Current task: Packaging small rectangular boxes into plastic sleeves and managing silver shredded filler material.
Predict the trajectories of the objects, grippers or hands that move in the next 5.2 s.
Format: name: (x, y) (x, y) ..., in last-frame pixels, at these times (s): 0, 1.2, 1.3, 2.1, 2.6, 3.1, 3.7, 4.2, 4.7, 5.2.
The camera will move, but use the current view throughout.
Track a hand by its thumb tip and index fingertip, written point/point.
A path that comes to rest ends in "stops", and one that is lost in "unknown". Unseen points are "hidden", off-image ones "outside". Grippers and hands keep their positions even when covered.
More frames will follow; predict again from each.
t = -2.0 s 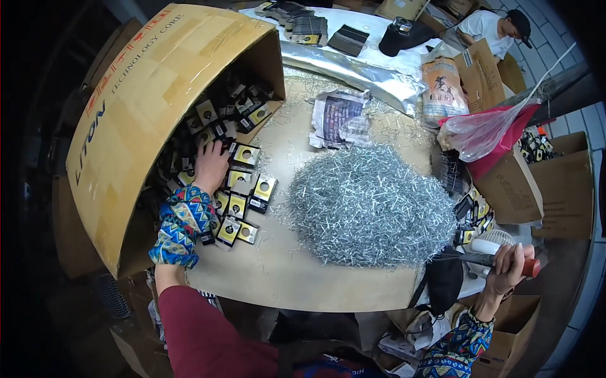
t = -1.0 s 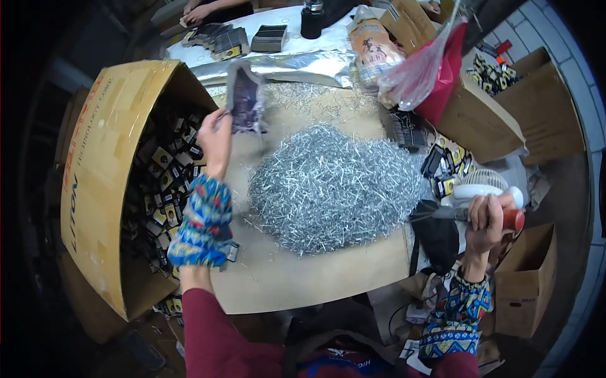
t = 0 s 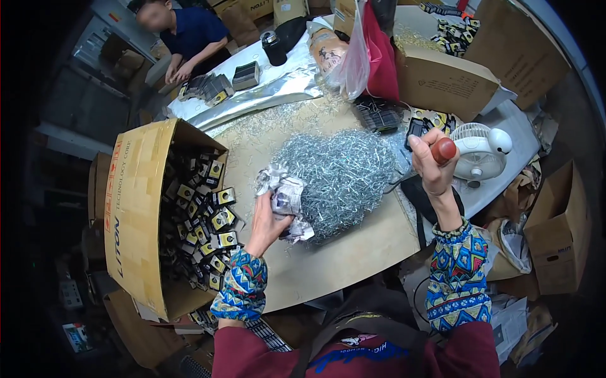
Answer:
crumpled newspaper sheet: (286, 198) (295, 204) (281, 207) (239, 204) (244, 202) (229, 196) (245, 211) (141, 187) (209, 199) (223, 207)
tangled clump of silver paper clips: (336, 180) (333, 183) (327, 185) (303, 183) (298, 181) (298, 179) (302, 191) (253, 179) (291, 193) (300, 199)
red-handled hand rake: (424, 163) (391, 200) (403, 193) (364, 164) (380, 163) (369, 181) (370, 193) (417, 180) (373, 192) (372, 189)
left hand: (293, 219)/(270, 188) (285, 212)/(281, 197) (279, 214)/(275, 202) (244, 206)/(240, 196) (241, 207)/(239, 199) (229, 192)/(228, 184) (248, 211)/(245, 204) (166, 186)/(167, 176) (209, 200)/(205, 191) (223, 206)/(221, 199)
right hand: (411, 138)/(422, 150) (361, 183)/(380, 193) (360, 176)/(378, 187) (343, 139)/(355, 152) (353, 151)/(367, 167) (397, 140)/(393, 164) (358, 169)/(369, 182) (485, 149)/(468, 173) (408, 168)/(401, 187) (391, 160)/(393, 179)

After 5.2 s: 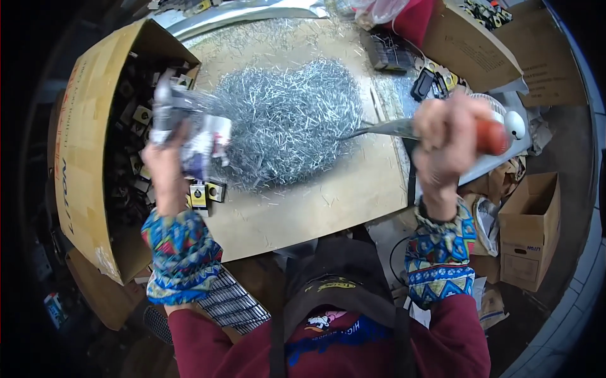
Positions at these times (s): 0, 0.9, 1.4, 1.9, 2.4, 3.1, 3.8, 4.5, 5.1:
crumpled newspaper sheet: (187, 125) hidden (131, 117) (83, 127) hidden hidden (213, 54) (175, 72) (173, 119)
tangled clump of silver paper clips: (284, 125) (256, 82) (264, 122) (249, 121) (161, 93) (209, 30) (278, 70) (269, 70) (269, 70)
red-handled hand rake: (417, 129) (602, 186) (454, 124) (520, 105) hidden hidden (401, 63) (394, 101) (397, 109)
left hand: (187, 125)/(185, 116) (45, 159)/(54, 120) (132, 112)/(138, 102) (89, 113)/(100, 101) unknown

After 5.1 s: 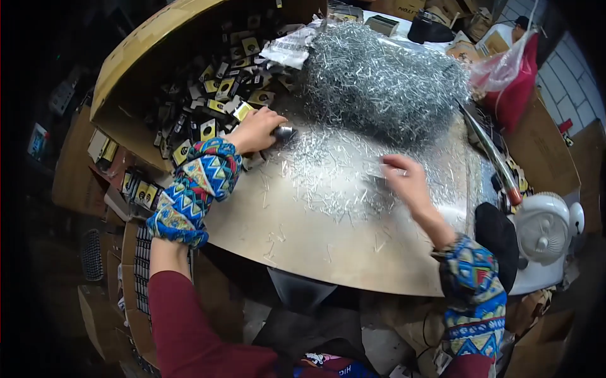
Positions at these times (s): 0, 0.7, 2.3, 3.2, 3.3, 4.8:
small black and yellow box: (281, 134) (247, 235) (284, 319) (279, 328) (278, 326) (286, 323)
left hand: (269, 137)/(284, 120) (261, 179)/(275, 185) (300, 315)/(285, 293) (305, 319)/(281, 303) (304, 318)/(280, 301) (300, 314)/(289, 298)
right hand: (384, 169)/(380, 162) (354, 217)/(359, 194) (305, 319)/(297, 309) (299, 312)/(303, 302) (301, 313)/(304, 304) (299, 320)/(298, 313)

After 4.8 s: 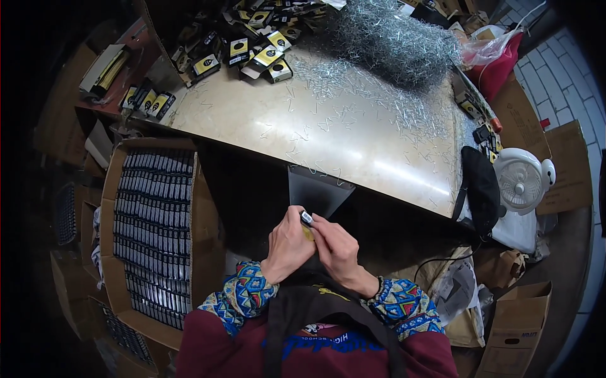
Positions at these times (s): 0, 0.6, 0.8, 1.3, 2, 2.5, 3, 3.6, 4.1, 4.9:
small black and yellow box: (307, 225) (368, 160) (346, 175) (340, 189) (329, 183) (168, 109) (160, 108) stops
small black and yellow box: (267, 57) (267, 57) (267, 57) (267, 57) (267, 57) (267, 57) (267, 57) (280, 65) (260, 46) (268, 132)
left hand: (310, 229)/(300, 210) (339, 201)/(332, 174) (348, 182)/(342, 168) (340, 196)/(340, 185) (329, 186)/(330, 174) (168, 106)/(159, 109) (246, 74)/(237, 56) (286, 74)/(272, 59) (271, 60)/(256, 36) (271, 128)/(268, 130)
right hand: (314, 230)/(315, 219) (382, 162)/(384, 148) (360, 168)/(363, 155) (352, 175)/(353, 167) (344, 176)/(340, 158) (342, 184)/(339, 170) (323, 125)/(322, 110) (351, 130)/(355, 112) (349, 95)/(355, 85) (363, 124)/(367, 109)

